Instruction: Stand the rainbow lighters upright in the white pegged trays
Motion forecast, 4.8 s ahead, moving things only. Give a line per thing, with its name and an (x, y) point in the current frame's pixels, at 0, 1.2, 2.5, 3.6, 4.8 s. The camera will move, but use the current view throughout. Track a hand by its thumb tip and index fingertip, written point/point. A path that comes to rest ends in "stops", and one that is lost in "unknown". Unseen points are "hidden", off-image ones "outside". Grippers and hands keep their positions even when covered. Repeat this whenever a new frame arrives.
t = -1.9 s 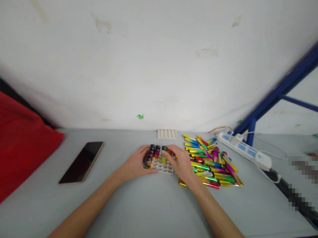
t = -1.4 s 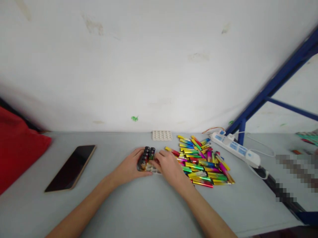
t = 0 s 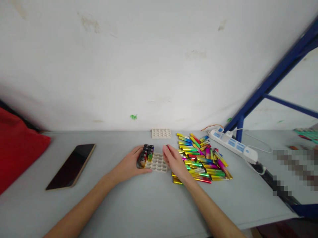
red and gold lighter: (169, 151) (157, 160) (149, 160) stops
green and gold lighter: hidden hidden (194, 151) hidden (154, 164)
right hand: (161, 145)/(165, 155) (152, 161)/(153, 163) (191, 149)/(188, 148) unknown

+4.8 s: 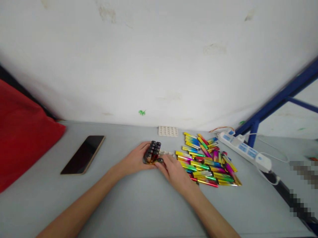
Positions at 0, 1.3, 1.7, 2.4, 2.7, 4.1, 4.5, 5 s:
gold and silver lighter: hidden (185, 130) (173, 148) (175, 151) (172, 151) (168, 151) (165, 150) (163, 148)
right hand: (155, 163)/(157, 163) (183, 129)/(182, 129) (166, 139)/(167, 149) (168, 146)/(174, 156) (164, 146)/(171, 156) (165, 146)/(166, 153) (162, 151)/(162, 153) (194, 137)/(193, 135)

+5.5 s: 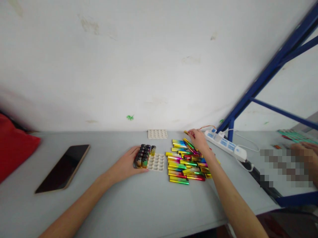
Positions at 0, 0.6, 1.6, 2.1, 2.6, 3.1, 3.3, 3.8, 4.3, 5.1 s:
red and gold lighter: (189, 134) (167, 140) (160, 151) (165, 148) (167, 151) (160, 153) (160, 153) (152, 153) stops
right hand: (187, 134)/(187, 134) (170, 138)/(171, 137) (156, 143)/(158, 153) (157, 143)/(160, 154) (160, 148)/(165, 157) (154, 153)/(159, 160) (154, 154)/(158, 159) (148, 155)/(153, 154) (170, 140)/(172, 146) (177, 131)/(174, 135)

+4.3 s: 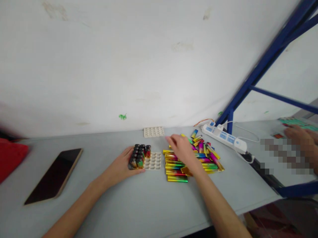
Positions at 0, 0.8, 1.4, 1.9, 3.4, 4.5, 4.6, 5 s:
blue and gold lighter: hidden (175, 135) (169, 150) (158, 155) (148, 156) stops
green and gold lighter: hidden hidden hidden hidden (185, 137) (167, 150) (166, 152) (163, 151)
right hand: (166, 138)/(170, 143) (173, 129)/(171, 132) (161, 146)/(168, 155) (152, 152)/(158, 160) (187, 138)/(184, 135) (156, 146)/(164, 156) (156, 148)/(166, 158) (155, 148)/(160, 156)

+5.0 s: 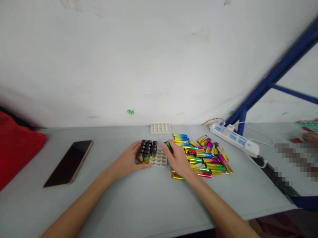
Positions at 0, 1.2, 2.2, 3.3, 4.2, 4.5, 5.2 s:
green and gold lighter: (169, 147) (153, 155) stops
blue and gold lighter: (180, 136) (180, 136) (181, 136) (173, 147) (171, 146) (166, 146) (159, 159)
right hand: (162, 144)/(166, 152) (167, 144)/(170, 149) (184, 138)/(182, 136) (170, 134)/(172, 151) (170, 136)/(168, 150) (162, 144)/(162, 147) (152, 162)/(155, 160)

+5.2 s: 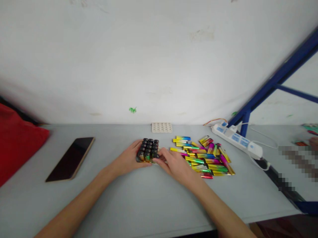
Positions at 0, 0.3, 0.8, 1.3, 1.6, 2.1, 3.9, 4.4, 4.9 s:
blue and gold lighter: (160, 157) (156, 157) (157, 158) (153, 158) (150, 158) (147, 156) (148, 159) stops
gold and silver lighter: hidden hidden hidden hidden (179, 141) (180, 140) (173, 143) (161, 145) (159, 148)
right hand: (153, 161)/(156, 159) (153, 160)/(155, 159) (153, 162)/(156, 160) (160, 154)/(166, 159) (183, 140)/(180, 135) (183, 141)/(181, 139) (171, 131)/(166, 143) (161, 143)/(162, 140) (158, 152)/(159, 149)

